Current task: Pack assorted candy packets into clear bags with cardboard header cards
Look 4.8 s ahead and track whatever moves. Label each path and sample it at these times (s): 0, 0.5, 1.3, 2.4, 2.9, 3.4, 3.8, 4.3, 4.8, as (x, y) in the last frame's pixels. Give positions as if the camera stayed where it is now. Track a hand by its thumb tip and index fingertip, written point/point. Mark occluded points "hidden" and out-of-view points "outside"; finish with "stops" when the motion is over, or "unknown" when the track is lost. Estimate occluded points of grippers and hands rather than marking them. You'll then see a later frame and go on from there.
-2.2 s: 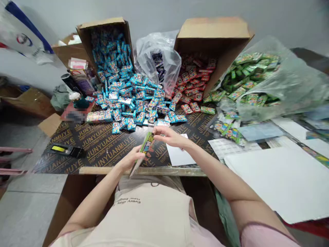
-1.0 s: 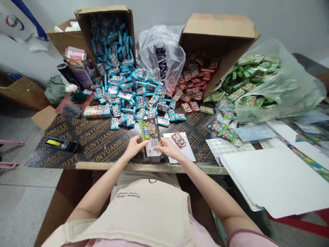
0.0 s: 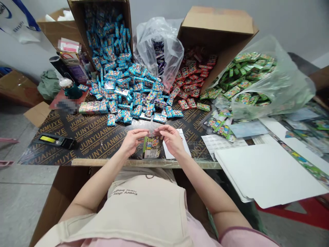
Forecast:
clear bag with printed card: (152, 144) (152, 147) (143, 135) (124, 146) (127, 146) (129, 143) stops
blue candy packet: hidden hidden (152, 116) (144, 133) (152, 140) (150, 143) (151, 142) (147, 143) hidden
left hand: (148, 133)/(148, 131) (152, 137)/(151, 134) (137, 127)/(140, 122) (142, 135)/(140, 133) (137, 157)/(143, 137) (139, 151)/(142, 130) (139, 151)/(145, 135) (139, 152)/(143, 134) (140, 149)/(145, 137)
right hand: (160, 132)/(160, 129) (159, 136)/(157, 135) (149, 124)/(149, 112) (145, 141)/(147, 127) (153, 148)/(155, 136) (152, 151)/(153, 138) (152, 150)/(153, 138) (148, 152)/(147, 136) (160, 110)/(164, 102)

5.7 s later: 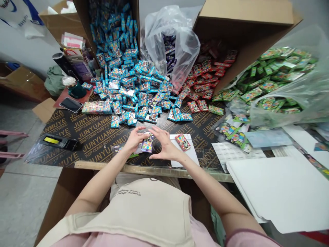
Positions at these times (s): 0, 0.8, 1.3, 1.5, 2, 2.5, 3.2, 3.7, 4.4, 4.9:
clear bag with printed card: (132, 148) (138, 144) (138, 144) (141, 144) (137, 145) (134, 144) (143, 143) (142, 143) (139, 145) (156, 141)
red candy packet: (193, 106) (193, 106) (195, 106) (179, 111) (159, 138) (158, 139) hidden hidden hidden hidden
green candy packet: (216, 110) (216, 110) (216, 110) (216, 110) (216, 110) (216, 110) (216, 110) (183, 118) (160, 141) hidden
left hand: (151, 136)/(146, 128) (143, 152)/(139, 128) (143, 151)/(147, 133) (153, 143)/(149, 126) (155, 139)/(155, 138) (140, 151)/(139, 129) (145, 149)/(148, 131) (166, 136)/(162, 130) (142, 153)/(143, 132) (151, 134)/(148, 128)
right hand: (149, 157)/(148, 131) (153, 155)/(158, 129) (194, 107)/(199, 102) (184, 109)/(180, 113) (159, 146)/(159, 129) (159, 148)/(158, 134) (195, 116)/(202, 106) (187, 126)/(193, 114) (159, 149)/(161, 133) (166, 123)/(166, 120)

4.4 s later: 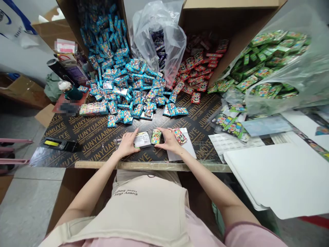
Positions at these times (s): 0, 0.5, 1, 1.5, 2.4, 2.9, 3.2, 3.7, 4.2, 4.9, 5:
clear bag with printed card: (135, 141) (147, 135) (148, 147) (148, 147) (153, 148) (154, 148) (154, 148) (154, 148) (152, 148) stops
left hand: (138, 150)/(138, 129) (144, 130)/(142, 125) (141, 126)/(144, 128) (147, 129)/(145, 129) (150, 133)/(154, 133) (149, 132)/(155, 132) (149, 132)/(155, 132) (149, 133)/(154, 132) (149, 133)/(153, 132) (152, 132)/(148, 135) (150, 132)/(150, 131)
right hand: (155, 145)/(156, 129) (157, 117)/(158, 115) (154, 129)/(156, 122) (155, 127)/(155, 127) (181, 129)/(181, 128) (181, 129)/(178, 129) (181, 130)/(179, 131) (181, 130)/(179, 132) (176, 121)/(178, 122) (151, 131)/(152, 131) (154, 125)/(152, 120)

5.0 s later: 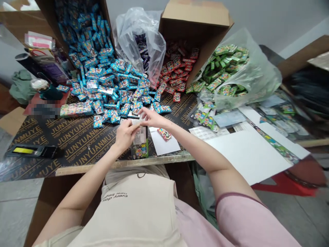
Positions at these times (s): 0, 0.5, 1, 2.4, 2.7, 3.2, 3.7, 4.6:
clear bag with printed card: (140, 142) (124, 141) hidden (131, 146) (130, 146) (117, 131) (72, 108) (71, 106)
left hand: (139, 127)/(139, 127) (126, 148)/(132, 136) unknown
right hand: (142, 122)/(140, 117) (169, 127)/(168, 126) (170, 127)/(168, 129) (130, 131)/(135, 131) (128, 132)/(133, 131) (141, 117)/(143, 113) unknown

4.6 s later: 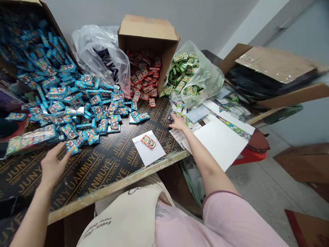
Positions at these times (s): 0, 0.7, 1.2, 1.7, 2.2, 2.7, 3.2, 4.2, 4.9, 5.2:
clear bag with printed card: (180, 119) (129, 146) (111, 171) (111, 173) (103, 181) (103, 185) (108, 183) (114, 149) (118, 164) (117, 165)
left hand: (72, 150)/(68, 140) (137, 164)/(124, 135) (113, 170)/(123, 156) (112, 169)/(117, 166) (114, 178)/(116, 157) (108, 182)/(116, 159) (109, 174)/(115, 167) (113, 160)/(111, 153) (107, 149)/(110, 148) (109, 154)/(109, 153)
right hand: (170, 125)/(171, 114) (143, 134)/(140, 135) (116, 159)/(124, 151) (115, 160)/(113, 146) (110, 158)/(114, 144) (109, 173)/(115, 165) (105, 160)/(103, 154) (119, 161)/(117, 150) (121, 140)/(117, 143) (118, 148)/(119, 146)

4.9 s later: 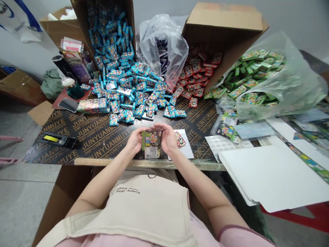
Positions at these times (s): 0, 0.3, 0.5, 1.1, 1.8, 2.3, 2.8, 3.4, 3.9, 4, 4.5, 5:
clear bag with printed card: (152, 143) (152, 144) (152, 144) (153, 147) (154, 148) (135, 136) (126, 146) (125, 146) (125, 143) (127, 144) (129, 144) (131, 142)
blue candy packet: hidden hidden hidden hidden hidden (129, 118) (129, 121) (150, 142) (148, 147) (150, 146) (147, 142) hidden
left hand: (146, 128)/(147, 128) (149, 131)/(148, 131) (149, 132)/(147, 130) (150, 139)/(149, 140) (154, 142)/(156, 139) (118, 130)/(118, 129) (115, 134)/(114, 133) (140, 150)/(142, 133) (137, 152)/(140, 129) (137, 154)/(141, 130) (141, 151)/(138, 127) (144, 149)/(145, 129)
right hand: (161, 123)/(155, 126) (158, 129)/(158, 128) (157, 132)/(156, 131) (157, 136)/(156, 136) (162, 140)/(159, 139) (143, 133)/(147, 124) (128, 126)/(130, 118) (152, 151)/(151, 136) (153, 155)/(151, 138) (153, 154)/(151, 137) (146, 153)/(149, 133) (161, 114)/(165, 105)

